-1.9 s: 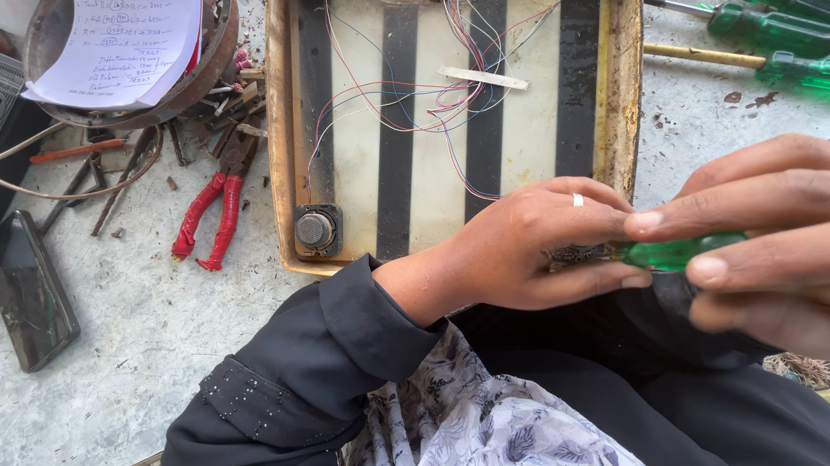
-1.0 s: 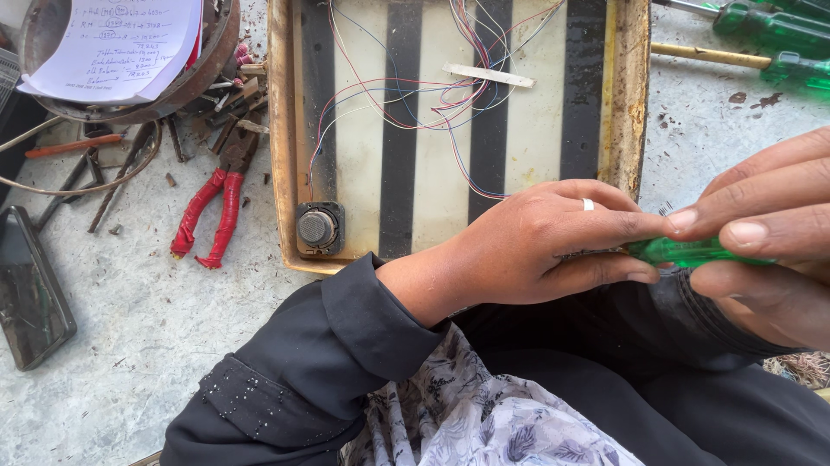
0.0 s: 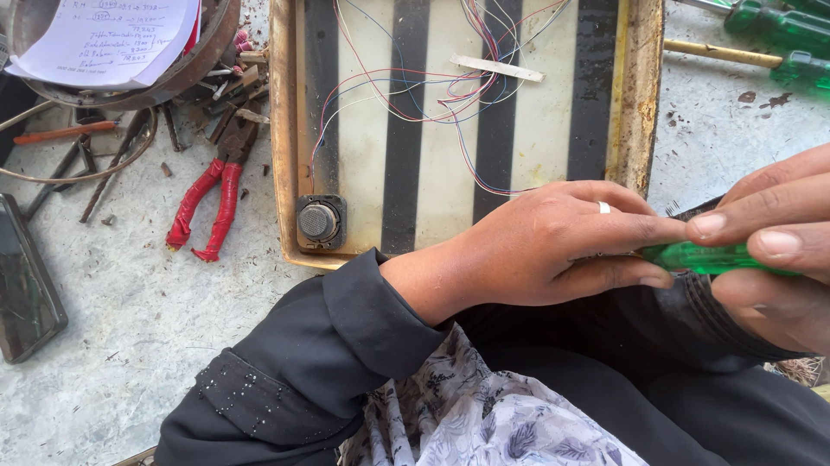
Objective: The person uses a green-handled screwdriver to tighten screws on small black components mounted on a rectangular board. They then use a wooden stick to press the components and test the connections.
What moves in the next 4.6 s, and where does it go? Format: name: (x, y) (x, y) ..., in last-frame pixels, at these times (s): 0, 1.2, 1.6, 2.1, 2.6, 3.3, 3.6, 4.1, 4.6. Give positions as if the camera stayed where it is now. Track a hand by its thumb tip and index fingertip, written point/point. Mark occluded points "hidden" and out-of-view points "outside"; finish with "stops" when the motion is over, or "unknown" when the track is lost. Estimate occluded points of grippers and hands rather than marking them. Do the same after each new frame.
green-handled screwdriver with yellow collar: (687, 258) (680, 248) (680, 250) (669, 303) (659, 289) (647, 272) (643, 280) (637, 287) (629, 298)
left hand: (657, 291)/(691, 234) (653, 281)/(687, 229) (655, 284)/(685, 233) (630, 297)/(658, 260) (625, 290)/(656, 262) (630, 288)/(652, 245) (623, 292)/(650, 243) (624, 279)/(645, 253) (630, 287)/(653, 261)
right hand: (715, 290)/(749, 245) (706, 279)/(730, 228) (702, 280)/(730, 230) (725, 332)/(715, 308) (775, 370)/(744, 370) outside outside (776, 314)/(737, 295) outside

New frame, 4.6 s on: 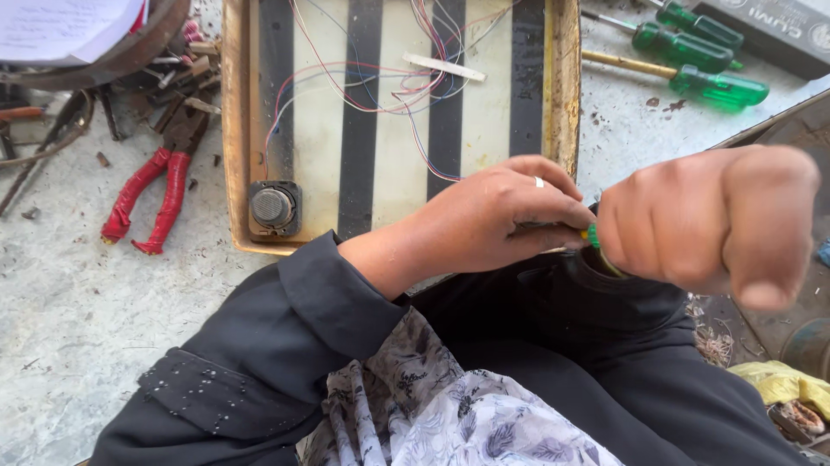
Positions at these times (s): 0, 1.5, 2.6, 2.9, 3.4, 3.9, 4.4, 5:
green-handled screwdriver with yellow collar: (594, 236) (620, 224) (615, 223) (622, 221) (606, 229) (597, 223) (608, 230) (610, 229)
left hand: (579, 251)/(595, 227) (569, 248)/(579, 228) (572, 241)/(587, 220) (576, 240)/(593, 217) (565, 235)/(573, 209) (562, 228)/(566, 214) (567, 233)/(576, 215) (569, 231)/(566, 211)
right hand: (769, 277)/(753, 279) (661, 245)/(679, 187) (651, 229)/(681, 192) (631, 213)/(679, 179) (649, 243)/(635, 229) (687, 228)/(618, 225) outside/(747, 296) (727, 258)/(642, 262)

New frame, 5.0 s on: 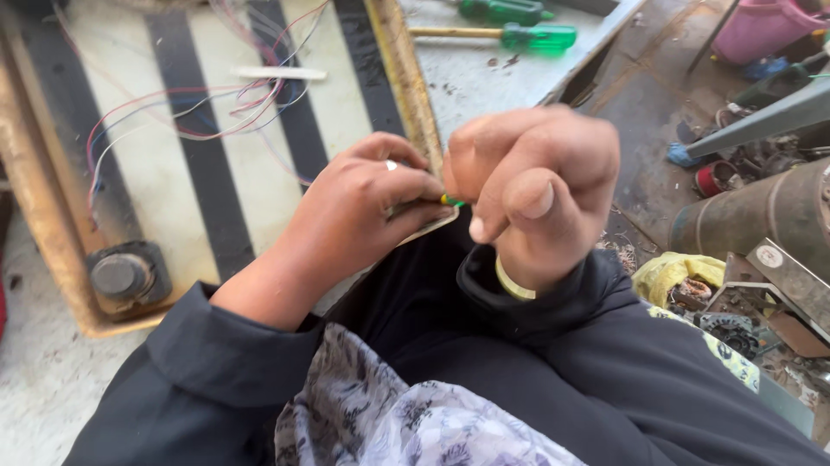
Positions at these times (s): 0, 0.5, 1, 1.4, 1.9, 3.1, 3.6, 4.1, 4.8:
green-handled screwdriver with yellow collar: (456, 202) (467, 182) (473, 204) (451, 194) (449, 190) (478, 211) (466, 201) (437, 186) (459, 179)
left hand: (446, 219)/(439, 201) (453, 214)/(452, 195) (470, 219)/(473, 195) (453, 211)/(455, 186) (453, 224)/(438, 204) (453, 234)/(457, 210) (451, 231)/(447, 205) (449, 229)/(443, 204) (448, 229)/(451, 200)
right hand: (543, 198)/(497, 226) (645, 115)/(557, 178) (699, 193)/(635, 237) (559, 162)/(528, 172) (523, 166)/(512, 153) (513, 237)/(492, 174) (508, 217)/(495, 183) (473, 181)/(470, 143) (487, 181)/(494, 134)

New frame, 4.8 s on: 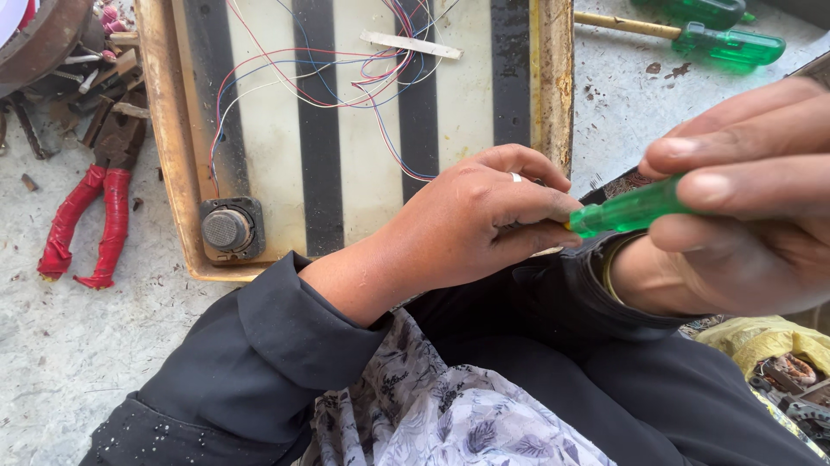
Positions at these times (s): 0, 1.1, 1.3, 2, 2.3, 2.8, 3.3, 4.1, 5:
green-handled screwdriver with yellow collar: (617, 215) (611, 238) (606, 239) (633, 233) (614, 229) (655, 227) (653, 224) (651, 218) (643, 211)
left hand: (569, 250)/(583, 218) (567, 257)/(583, 232) (569, 258)/(582, 233) (570, 253)/(584, 222) (569, 254)/(574, 226) (568, 246)/(586, 229) (557, 239)/(580, 216) (569, 240)/(601, 217) (574, 239)/(593, 212)
right hand: (656, 228)/(692, 173) (646, 271)/(697, 250) (641, 269)/(674, 249) (688, 273)/(701, 223) (640, 268)/(658, 208) (630, 283)/(647, 208) (656, 283)/(673, 224) (665, 235)/(676, 196) (644, 234)/(667, 180)

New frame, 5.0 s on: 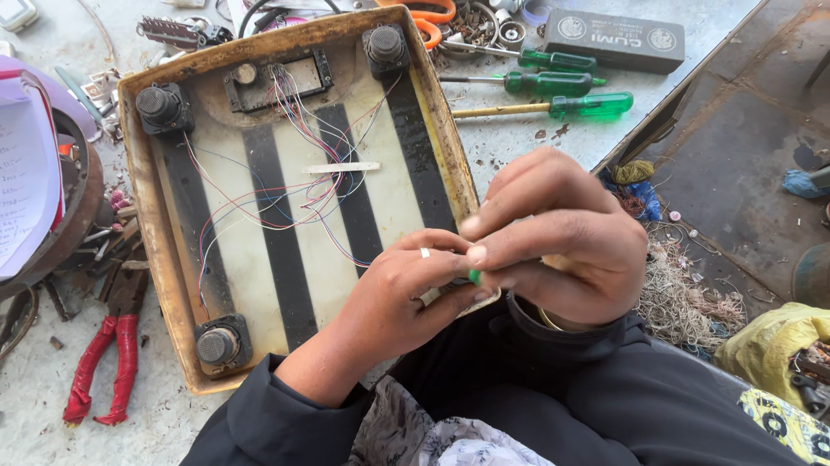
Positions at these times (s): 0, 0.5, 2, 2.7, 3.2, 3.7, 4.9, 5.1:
green-handled screwdriver with yellow collar: (475, 276) (489, 274) (481, 276) (481, 286) (490, 274) (486, 265) (481, 265) (484, 252)
right hand: (483, 291)/(481, 251) (492, 272)/(482, 253) (516, 268)/(515, 247) (523, 309)/(508, 272) (536, 279)/(529, 260) (497, 291)/(503, 238) (488, 278)/(469, 239) (459, 298)/(461, 225)

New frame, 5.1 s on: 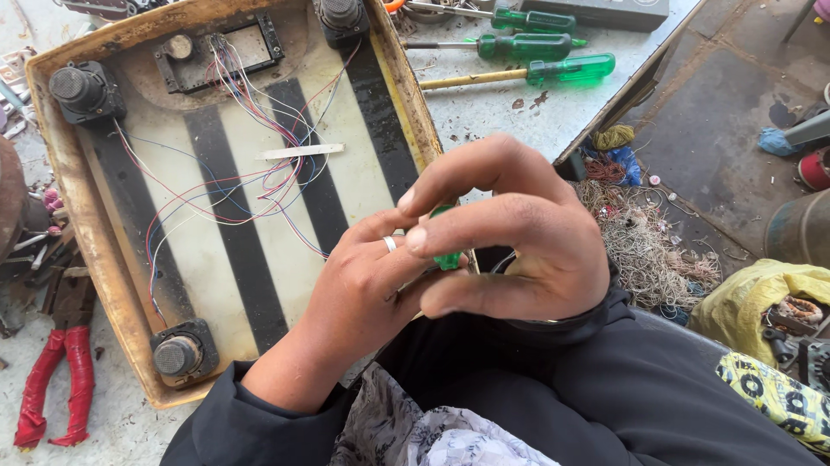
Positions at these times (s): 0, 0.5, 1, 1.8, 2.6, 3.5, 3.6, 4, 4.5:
green-handled screwdriver with yellow collar: (447, 256) (460, 255) (458, 258) (464, 263) (476, 267) hidden hidden hidden (487, 304)
left hand: (457, 281)/(456, 257) (461, 282)/(445, 261) (467, 286)/(452, 263) (468, 292)/(456, 266) (463, 290)/(452, 277) (450, 273)/(455, 243) (448, 269)/(454, 242) (428, 262)/(446, 243) (442, 264)/(460, 246)
right hand: (422, 307)/(420, 227) (460, 266)/(454, 233) (462, 246)/(448, 223) (477, 242)/(478, 219) (493, 249)/(497, 242) (452, 298)/(429, 268) (464, 295)/(445, 263) (507, 323)/(496, 287) (512, 330)/(504, 300)

